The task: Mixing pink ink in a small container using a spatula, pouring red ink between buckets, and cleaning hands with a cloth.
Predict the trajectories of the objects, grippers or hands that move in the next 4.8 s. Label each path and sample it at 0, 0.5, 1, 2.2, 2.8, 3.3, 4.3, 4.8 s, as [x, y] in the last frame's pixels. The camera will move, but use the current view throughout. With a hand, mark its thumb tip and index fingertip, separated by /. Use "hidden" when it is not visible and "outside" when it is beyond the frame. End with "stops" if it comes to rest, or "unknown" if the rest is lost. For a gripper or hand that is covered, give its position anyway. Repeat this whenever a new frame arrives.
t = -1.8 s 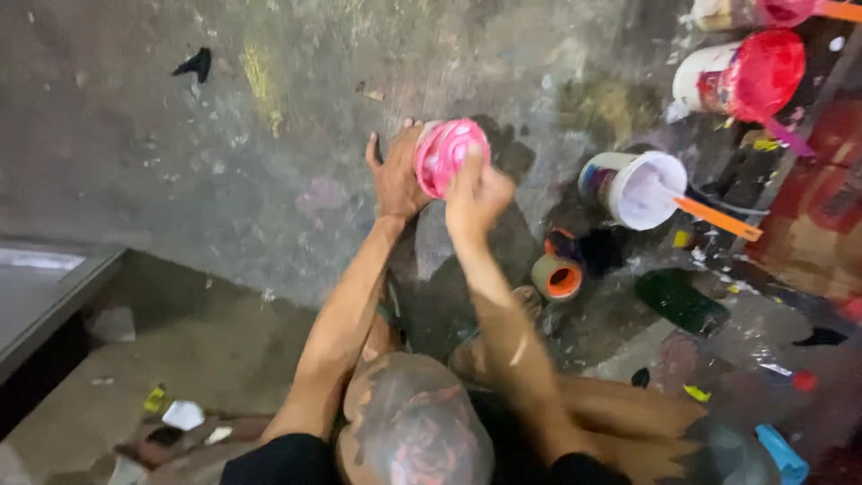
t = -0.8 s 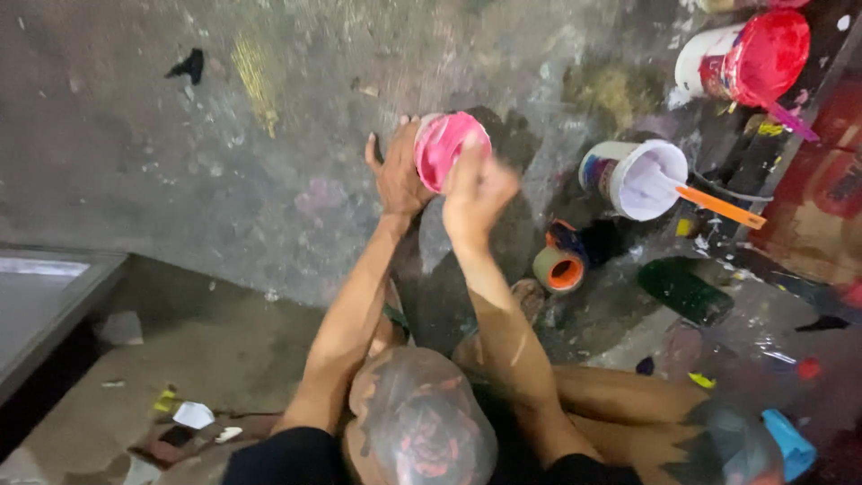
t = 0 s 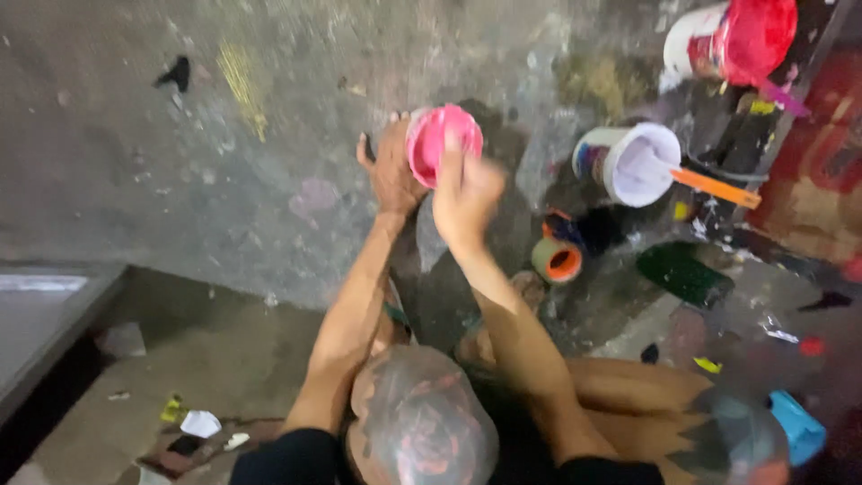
left hand: [447, 163]/[409, 119] [443, 155]/[415, 118] [451, 161]/[410, 123] [431, 150]/[405, 124] [433, 152]/[408, 126] [440, 153]/[407, 122] [438, 158]/[407, 129] [431, 153]/[409, 125]
right hand: [452, 142]/[455, 193] [515, 45]/[482, 110] [513, 29]/[499, 89] [461, 127]/[457, 175] [464, 122]/[453, 162] [475, 128]/[451, 187] [481, 61]/[470, 107] [454, 128]/[459, 175]

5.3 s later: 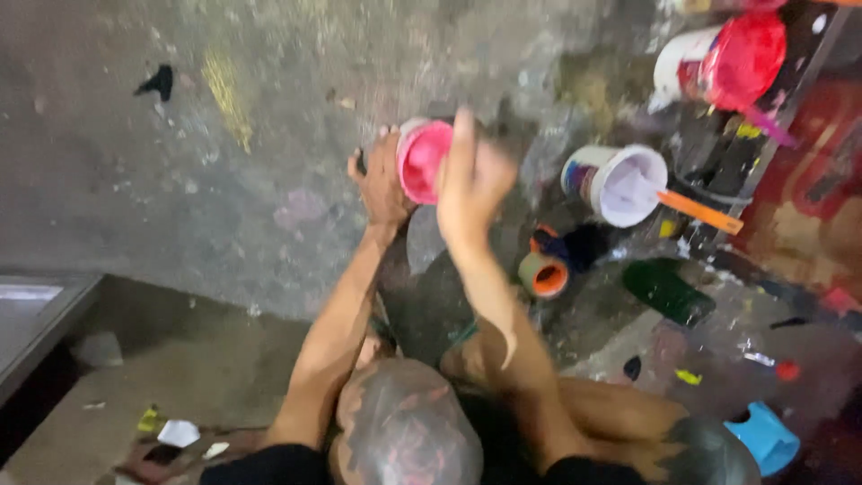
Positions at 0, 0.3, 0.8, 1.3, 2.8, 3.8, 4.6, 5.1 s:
pink ink-coated spatula: [436, 159] [438, 165] [431, 165] [453, 152] [455, 172] [446, 163] [448, 154] [448, 156]
right hand: [464, 122]/[443, 184] [459, 153]/[436, 202] [425, 176]/[450, 197] [500, 99]/[485, 122] [502, 128]/[466, 175] [465, 163]/[441, 212] [478, 112]/[459, 134] [481, 108]/[462, 137]

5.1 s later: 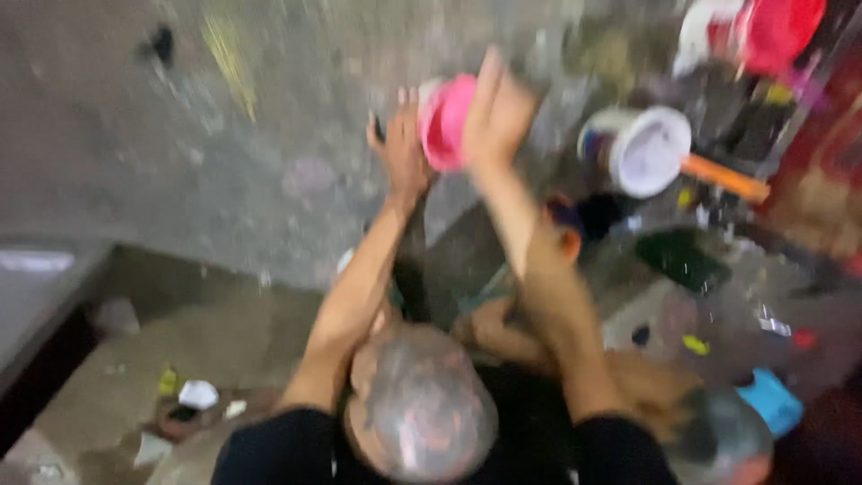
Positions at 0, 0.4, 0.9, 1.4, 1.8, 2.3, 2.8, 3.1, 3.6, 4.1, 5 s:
pink ink-coated spatula: [461, 115] [470, 117] [474, 116] [481, 110] [464, 111] [469, 115] [507, 121] [474, 94] [473, 99] [441, 109] [449, 115]
left hand: [440, 131]/[418, 95] [453, 133]/[416, 97] [453, 134]/[415, 99] [458, 144]/[416, 100] [440, 129]/[421, 100] [443, 121]/[416, 93] [445, 129]/[416, 98] [446, 130]/[415, 101] [420, 144]/[402, 72] [432, 124]/[426, 79] [434, 121]/[426, 74]
right hand: [496, 60]/[475, 94] [525, 44]/[497, 94] [534, 25]/[505, 81] [542, 16]/[517, 65] [490, 86]/[469, 103] [464, 127]/[466, 177] [574, 83]/[542, 125] [539, 12]/[504, 73] [522, 37]/[509, 100] [417, 76]/[448, 116] [462, 104]/[463, 171]

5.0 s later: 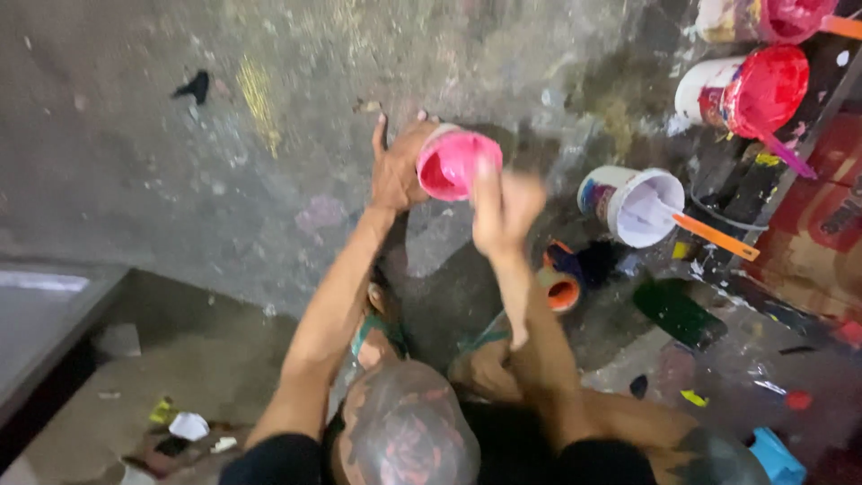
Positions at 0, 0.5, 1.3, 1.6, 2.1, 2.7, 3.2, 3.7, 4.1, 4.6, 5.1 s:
pink ink-coated spatula: [469, 168] [464, 166] [459, 159] [487, 153] [473, 159] [496, 150] [487, 152] [482, 154] stops
left hand: [450, 167]/[445, 126] [462, 172]/[432, 122] [461, 174]/[440, 132] [474, 186]/[433, 133] [465, 174]/[432, 134] [477, 190]/[436, 133] [471, 173]/[433, 130] [460, 167]/[437, 132] [470, 167]/[433, 125] [474, 173]/[433, 129] [465, 164]/[437, 127]
right hand: [482, 161]/[479, 219] [481, 162]/[465, 207] [487, 113]/[472, 150] [536, 75]/[527, 91] [512, 97]/[496, 122] [546, 70]/[542, 113] [530, 80]/[516, 117] [483, 114]/[469, 153] [517, 99]/[493, 155] [513, 109]/[493, 163] [511, 105]/[487, 149]

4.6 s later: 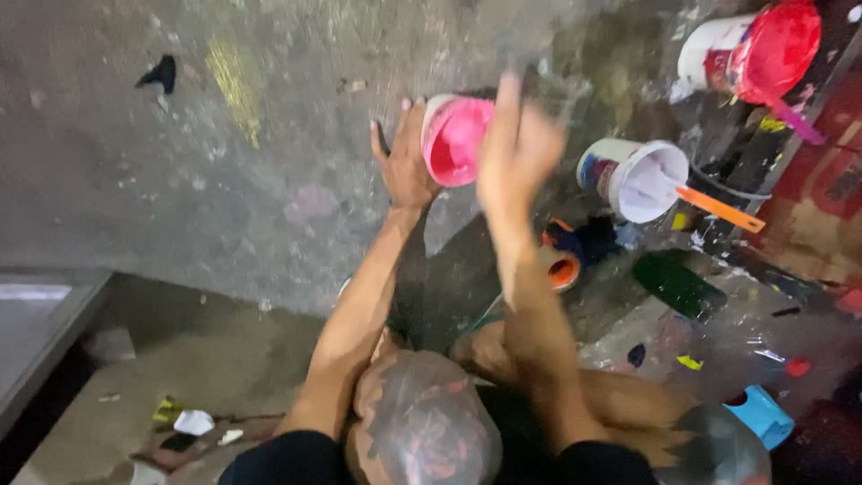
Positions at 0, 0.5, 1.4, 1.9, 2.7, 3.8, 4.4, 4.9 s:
pink ink-coated spatula: [474, 139] [473, 137] [464, 135] [463, 154] [481, 132] [468, 145] [463, 137] [473, 134]
left hand: [467, 151]/[423, 106] [458, 142]/[427, 104] [444, 139]/[429, 110] [434, 163]/[430, 108] [444, 144]/[434, 107] [459, 153]/[426, 104] [454, 152]/[427, 110] [451, 140]/[429, 112]
right hand: [510, 82]/[490, 142] [508, 77]/[483, 127] [472, 82]/[473, 121] [472, 146]/[497, 182] [521, 51]/[489, 112] [479, 148]/[479, 200] [492, 81]/[474, 119] [473, 129]/[467, 163]

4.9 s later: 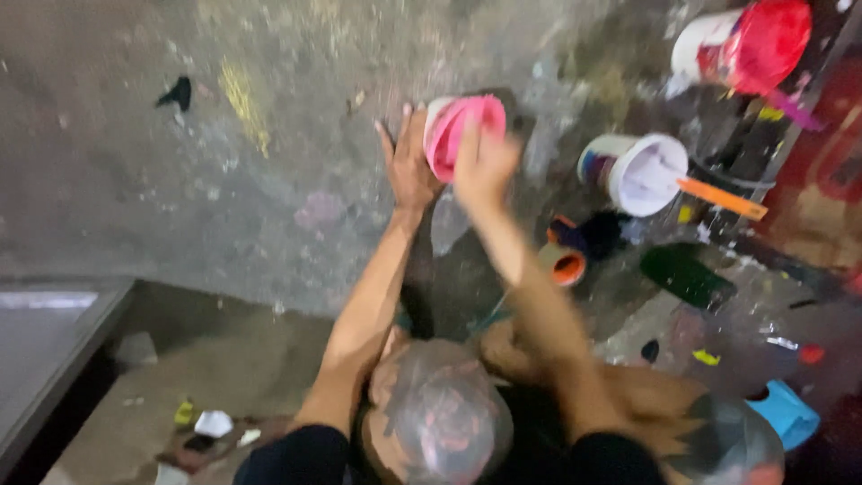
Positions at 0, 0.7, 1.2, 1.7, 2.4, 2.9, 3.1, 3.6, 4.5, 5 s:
small white tub of pink ink: [462, 136] [455, 138] [453, 134] [455, 135] [462, 140] [454, 139] [450, 144] [431, 136] [431, 158] [426, 145]
pink ink-coated spatula: [470, 129] [469, 136] [474, 131] [479, 126] [463, 143] [510, 122] [485, 120] [472, 116] [437, 155] [438, 143]
left hand: [451, 138]/[429, 112] [461, 147]/[421, 107] [466, 159]/[424, 105] [455, 142]/[427, 109] [447, 143]/[426, 112] [442, 140]/[426, 112] [435, 142]/[420, 118] [425, 186]/[405, 102] [423, 185]/[430, 115] [417, 160]/[417, 103]
right hand: [470, 124]/[466, 158] [498, 94]/[481, 146] [501, 41]/[481, 90] [531, 31]/[501, 78] [443, 150]/[464, 193] [614, 106]/[563, 140] [521, 57]/[501, 108] [518, 76]/[511, 126] [414, 175]/[459, 196] [440, 135]/[453, 180]

